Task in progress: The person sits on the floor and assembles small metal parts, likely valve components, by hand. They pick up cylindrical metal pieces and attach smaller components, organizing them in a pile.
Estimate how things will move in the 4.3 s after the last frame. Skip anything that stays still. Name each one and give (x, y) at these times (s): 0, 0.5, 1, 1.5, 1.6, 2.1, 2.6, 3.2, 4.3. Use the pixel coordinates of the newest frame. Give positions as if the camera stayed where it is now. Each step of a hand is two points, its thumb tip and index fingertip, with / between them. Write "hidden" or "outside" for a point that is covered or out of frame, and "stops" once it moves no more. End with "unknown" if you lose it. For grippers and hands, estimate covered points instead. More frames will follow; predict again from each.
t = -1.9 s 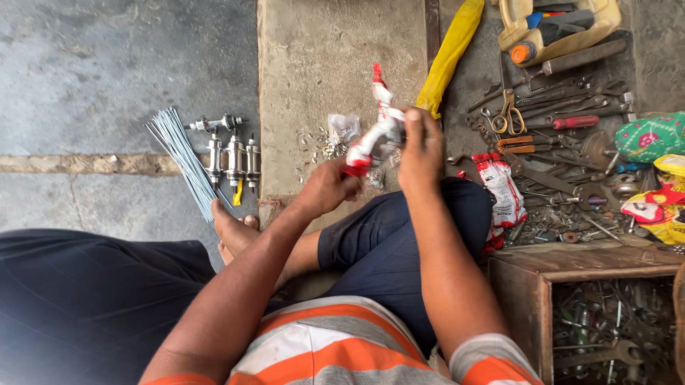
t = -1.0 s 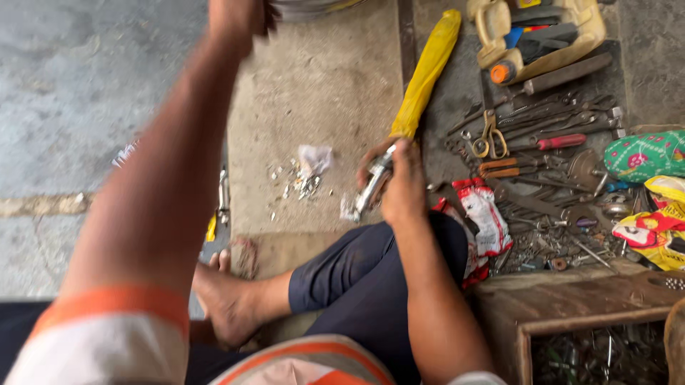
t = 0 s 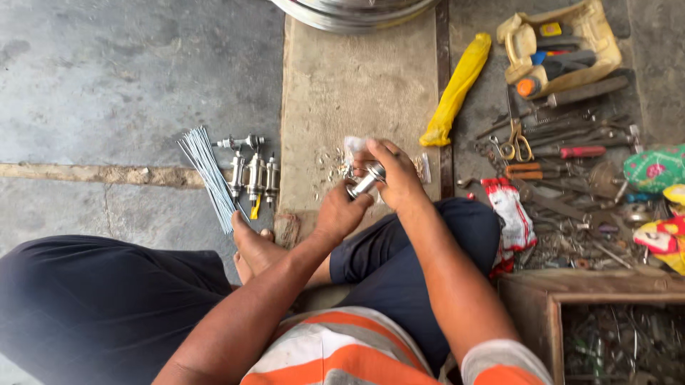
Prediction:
chrome bicycle wheel hub: (366, 182) (350, 177) (308, 164) (320, 164) (307, 172) (357, 198) (346, 179) (332, 178) (247, 167)
red and white plastic wrapper: (510, 215) (510, 215) (510, 215) (510, 215) (510, 215) (510, 215) (510, 215) (510, 215) (511, 191)
left hand: (364, 197)/(348, 186) (347, 193)/(331, 185) (322, 182)/(310, 184) (323, 172)/(329, 167) (326, 178)/(330, 174) (365, 210)/(364, 190) (352, 194)/(345, 182) (340, 190)/(327, 178) (244, 178)/(235, 173)
right hand: (372, 146)/(364, 150) (392, 145)/(359, 138) (381, 153)/(364, 138) (335, 176)/(328, 170) (343, 171)/(337, 168) (362, 160)/(359, 158) (392, 149)/(360, 143) (387, 145)/(369, 137) (508, 205)/(539, 188)

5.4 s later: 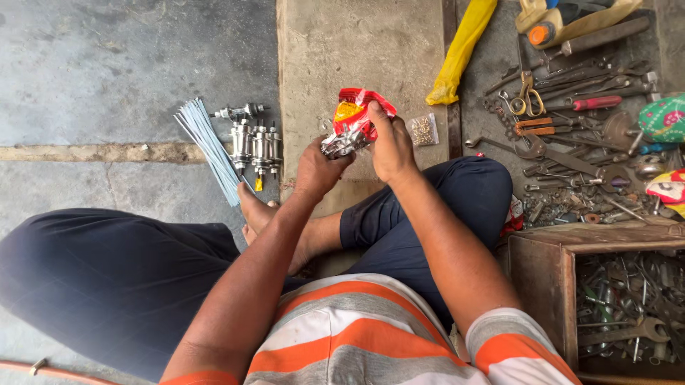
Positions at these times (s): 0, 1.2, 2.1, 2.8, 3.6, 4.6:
chrome bicycle wheel hub: (342, 143) (447, 89) (392, 112) (357, 136) (338, 121) (343, 126)
red and white plastic wrapper: (356, 118) (342, 97) hidden hidden hidden hidden
left hand: (354, 157)/(330, 141) (342, 134)/(314, 113) unknown
right hand: (379, 103)/(362, 105) (493, 71)/(466, 72) (402, 78)/(387, 80) (359, 94)/(351, 93) (374, 79)/(349, 73) (357, 100)/(348, 99)

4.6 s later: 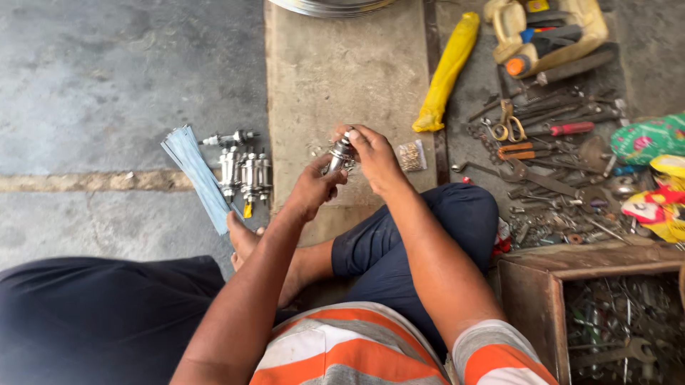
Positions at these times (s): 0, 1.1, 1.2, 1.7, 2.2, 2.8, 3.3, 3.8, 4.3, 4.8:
chrome bicycle wheel hub: (339, 156) (341, 152) (329, 146) (337, 157) (333, 150) (308, 136) (225, 126) (223, 133) stops
chrome bicycle wheel hub: hidden hidden hidden hidden hidden hidden hidden hidden (368, 150) (342, 169)
red and white plastic wrapper: (502, 237) (502, 237) (502, 237) (502, 237) (502, 237) (502, 237) (497, 206) (530, 178) (391, 127) (351, 156)
left hand: (340, 171)/(339, 157) (330, 167)/(326, 154) (333, 165)/(328, 152) (334, 170)/(329, 156) (333, 169)/(329, 155) (296, 157)/(294, 142) (224, 141)/(227, 132) (236, 128)/(239, 114) (376, 170)/(364, 155) (355, 186)/(327, 173)
right hand: (353, 132)/(343, 130) (375, 114)/(347, 107) (376, 116)/(345, 110) (344, 131)/(344, 128) (348, 134)/(347, 130) (360, 131)/(365, 122) (510, 224)/(514, 216) (519, 197)/(540, 181) (421, 127)/(399, 100) (373, 133)/(360, 143)

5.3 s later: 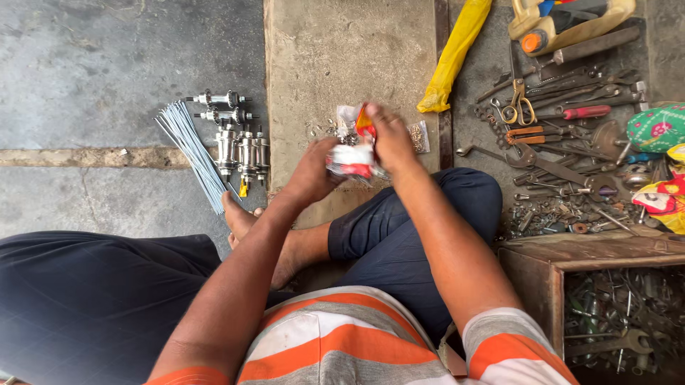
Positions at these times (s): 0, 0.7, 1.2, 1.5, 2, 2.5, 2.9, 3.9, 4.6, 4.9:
chrome bicycle wheel hub: (351, 158) (346, 143) (348, 129) (355, 97) (365, 44) (350, 133) (341, 132) (341, 136) stops
red and white plastic wrapper: (356, 150) (346, 132) (330, 85) outside outside outside hidden hidden hidden hidden
left hand: (352, 171)/(342, 143) (356, 165)/(340, 148) (335, 139)/(328, 120) (315, 127)/(295, 112) (337, 125)/(326, 110) (359, 153)/(350, 144) (346, 153)/(335, 145) (351, 154)/(338, 147) stops
right hand: (372, 107)/(361, 114) (374, 105)/(360, 110) (336, 128)/(337, 111) (302, 32)/outside (343, 9)/(347, 7) (356, 103)/(356, 98) (362, 101)/(340, 104) (350, 112)/(346, 107) stops

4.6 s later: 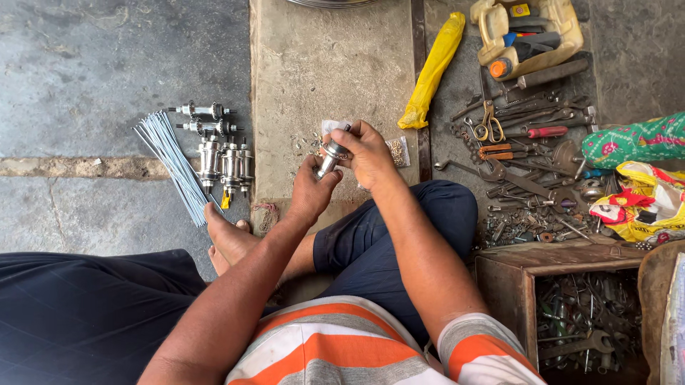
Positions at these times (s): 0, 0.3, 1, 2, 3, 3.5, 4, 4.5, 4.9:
left hand: (337, 174)/(324, 169) (339, 172)/(325, 167) (344, 175)/(335, 179) (342, 174)/(336, 176) (341, 172)/(336, 174) (339, 171)/(333, 174) (338, 173)/(330, 177) stops
right hand: (339, 132)/(337, 129) (337, 132)/(338, 130) (327, 141)/(326, 136) (327, 139)/(333, 136) (328, 136)/(335, 134) (334, 136)/(330, 134) (327, 139)/(329, 131) (331, 144)/(327, 138) (331, 148)/(324, 140)

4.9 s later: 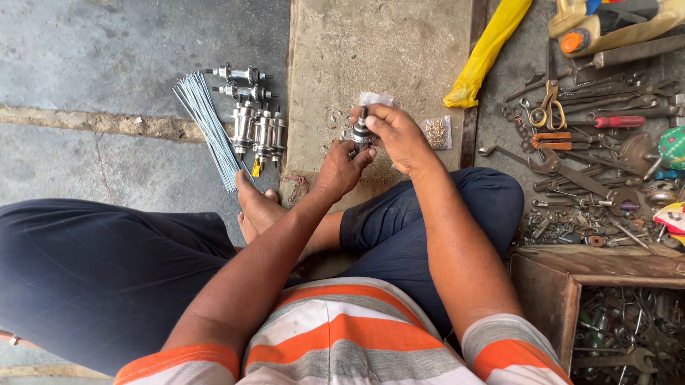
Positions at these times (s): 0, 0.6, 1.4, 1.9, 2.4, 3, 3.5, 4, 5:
chrome bicycle wheel hub: (361, 133) (306, 97) (282, 90) stops
small translucent bag of spoke nipples: (375, 101) (375, 101) (363, 102) (366, 106) (357, 107) (359, 106) (358, 111) (351, 114) (364, 117)
left hand: (375, 152)/(361, 155) (317, 115)/(313, 120) (274, 94)/(269, 93) (353, 110)/(345, 93) (338, 97)/(340, 102) (336, 103)/(344, 101) (343, 102)/(345, 102) (354, 121)/(339, 104) (352, 113)/(351, 114)
right hand: (368, 121)/(362, 111) (398, 95)/(398, 89) (373, 104)/(374, 99) (378, 100)/(375, 96) (373, 117)/(374, 110) (371, 93)/(367, 96) (370, 111)/(362, 91) (356, 109)/(356, 101) (366, 101)/(370, 102)

